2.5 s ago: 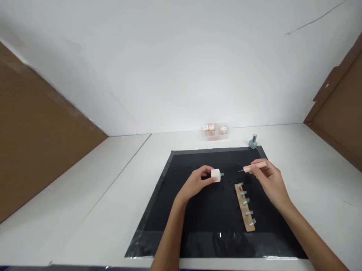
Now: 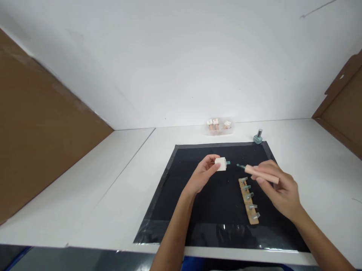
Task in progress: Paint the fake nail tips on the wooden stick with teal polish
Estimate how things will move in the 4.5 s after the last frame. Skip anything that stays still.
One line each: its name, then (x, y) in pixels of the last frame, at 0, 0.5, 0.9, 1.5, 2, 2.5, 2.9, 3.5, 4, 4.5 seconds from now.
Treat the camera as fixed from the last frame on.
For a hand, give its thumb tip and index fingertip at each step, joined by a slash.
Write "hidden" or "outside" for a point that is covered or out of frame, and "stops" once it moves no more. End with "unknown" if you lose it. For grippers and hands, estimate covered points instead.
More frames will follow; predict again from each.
pink-handled polish brush: (259, 173) (281, 210) (271, 213) (287, 196) (259, 162) (252, 163) (254, 163) (253, 166) (257, 163) (255, 169)
wooden stick with fake nail tips: (249, 201) (249, 201) (250, 202) (240, 189) (207, 177) (218, 173) (222, 174) (225, 176) (228, 178) (231, 179)
left hand: (222, 163)/(220, 159) (224, 174)/(223, 166) (214, 175)/(217, 161) (242, 207)/(247, 182) (219, 177)/(218, 178) (233, 175)/(227, 177) (238, 181)/(230, 181) (240, 188)/(234, 183) stops
right hand: (256, 175)/(250, 169) (262, 219)/(268, 208) (256, 221)/(260, 213) (260, 210)/(280, 199) (264, 160)/(253, 161) (250, 156)/(249, 166) (248, 158)/(251, 167) (244, 161)/(251, 174) (249, 159)/(253, 172) (246, 164)/(255, 178)

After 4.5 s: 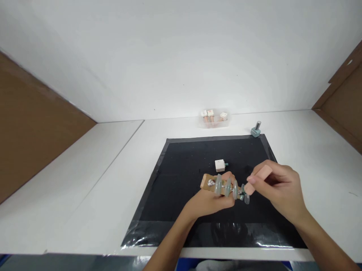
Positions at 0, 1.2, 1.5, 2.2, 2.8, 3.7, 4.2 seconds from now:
pink-handled polish brush: (257, 181) (262, 174) (259, 176) (276, 178) (269, 189) (266, 185) (268, 177)
wooden stick with fake nail tips: (226, 188) (227, 190) (225, 190) (223, 189) (223, 188) (221, 186) (218, 188)
left hand: (233, 199)/(230, 194) (234, 201)/(234, 196) (235, 202)/(233, 195) (241, 199)/(232, 193) (237, 197)/(230, 193) (236, 194)/(229, 191) (230, 196)/(223, 192)
right hand: (245, 174)/(256, 192) (253, 167)/(260, 184) (248, 170)/(257, 189) (269, 169)/(269, 182) (263, 185)/(263, 188) (254, 179)/(259, 191) (261, 175)/(260, 175)

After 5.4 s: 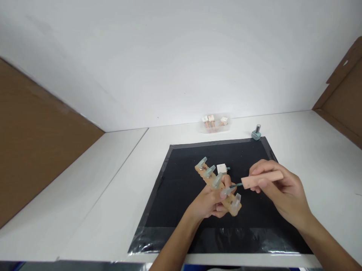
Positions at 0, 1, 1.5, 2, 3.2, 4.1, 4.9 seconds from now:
pink-handled polish brush: (260, 179) (262, 176) (265, 182) (261, 190) (266, 184) (263, 185) (265, 178)
wooden stick with fake nail tips: (218, 187) (222, 190) (223, 191) (226, 194) (231, 196) (236, 199) (229, 191)
left hand: (229, 194)/(223, 192) (235, 195)/(228, 193) (239, 202)/(230, 195) (244, 207)/(235, 199) (242, 209)/(239, 202) (246, 208)/(243, 201) (247, 201)/(238, 195)
right hand: (253, 178)/(253, 179) (258, 168)/(262, 184) (256, 172)/(266, 191) (252, 179)/(264, 199) (256, 174)/(267, 195) (252, 174)/(268, 196) (257, 169)/(265, 187)

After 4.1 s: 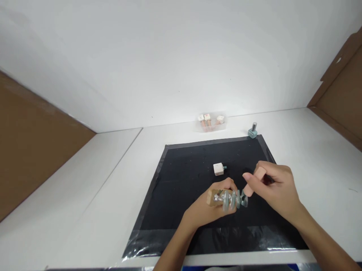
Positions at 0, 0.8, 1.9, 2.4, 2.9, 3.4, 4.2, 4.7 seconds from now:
pink-handled polish brush: (254, 182) (256, 175) (254, 177) (262, 172) (259, 173) (267, 163) (270, 162) (267, 165)
wooden stick with fake nail tips: (227, 199) (218, 190) (218, 183) (217, 184) (219, 185) (230, 192) (228, 190) (215, 186)
left hand: (237, 207)/(235, 200) (236, 201)/(229, 195) (231, 188)/(223, 188) (226, 188)/(220, 189) (232, 189)/(225, 189) (244, 199)/(234, 195) (238, 195)/(238, 190) (226, 186)/(222, 180)
right hand: (243, 172)/(259, 195) (247, 166)/(256, 185) (248, 172)/(252, 186) (255, 163)/(261, 179) (252, 164)/(260, 182) (263, 153)/(260, 170) (266, 149)/(271, 171) (256, 153)/(272, 172)

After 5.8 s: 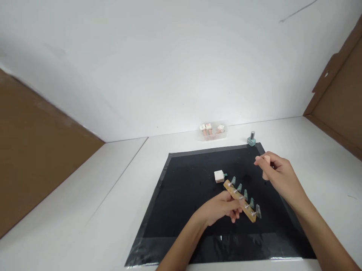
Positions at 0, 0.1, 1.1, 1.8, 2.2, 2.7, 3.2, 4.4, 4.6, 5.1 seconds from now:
white square nail polish bottle: (219, 176) (219, 176) (217, 174) (202, 170) (203, 171) (203, 171) (202, 171) (206, 171) (206, 170) (206, 174)
pink-handled polish brush: (266, 167) (267, 167) (256, 161) (229, 185) (226, 187) (225, 187) (231, 184) (236, 179) (240, 176) (242, 170)
left hand: (250, 202)/(243, 208) (250, 200)/(243, 207) (217, 176)/(216, 171) (195, 164)/(204, 157) (196, 165)/(205, 157) (197, 164)/(207, 158) (194, 165)/(205, 158) (205, 165)/(205, 164) (206, 167)/(205, 167) (205, 181)/(206, 169)
right hand: (256, 157)/(271, 174) (257, 157)/(272, 174) (254, 155)/(250, 164) (231, 187)/(222, 182) (230, 190)/(214, 182) (231, 190)/(214, 182) (235, 186)/(221, 181) (237, 181)/(230, 178) (242, 177)/(234, 173) (245, 171)/(237, 166)

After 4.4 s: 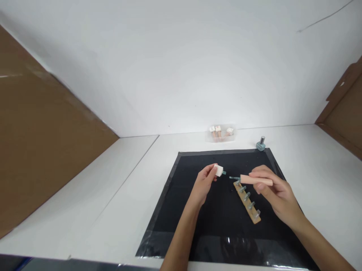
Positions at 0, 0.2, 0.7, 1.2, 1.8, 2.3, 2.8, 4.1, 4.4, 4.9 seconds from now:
pink-handled polish brush: (254, 180) (257, 177) (259, 172) (263, 167) (272, 159) (253, 167) (250, 169) (259, 178) stops
wooden stick with fake nail tips: (247, 202) (247, 202) (247, 202) (247, 202) (239, 192) (234, 179) (231, 182) (228, 191) stops
left hand: (219, 166)/(219, 164) (219, 168)/(217, 167) (217, 181)/(218, 170) (231, 202)/(232, 169) (233, 196)/(231, 181) (222, 182)/(217, 159) (236, 189)/(232, 173) (248, 202)/(246, 200) (250, 205)/(249, 205) (249, 206)/(248, 206)
right hand: (255, 182)/(248, 178) (259, 178)/(251, 174) (262, 173)/(254, 168) (266, 167)/(258, 163) (275, 157)/(270, 153) (252, 166)/(247, 164) (250, 168)/(247, 168) (257, 172)/(256, 179) (263, 172)/(261, 180) (259, 172)/(261, 184)

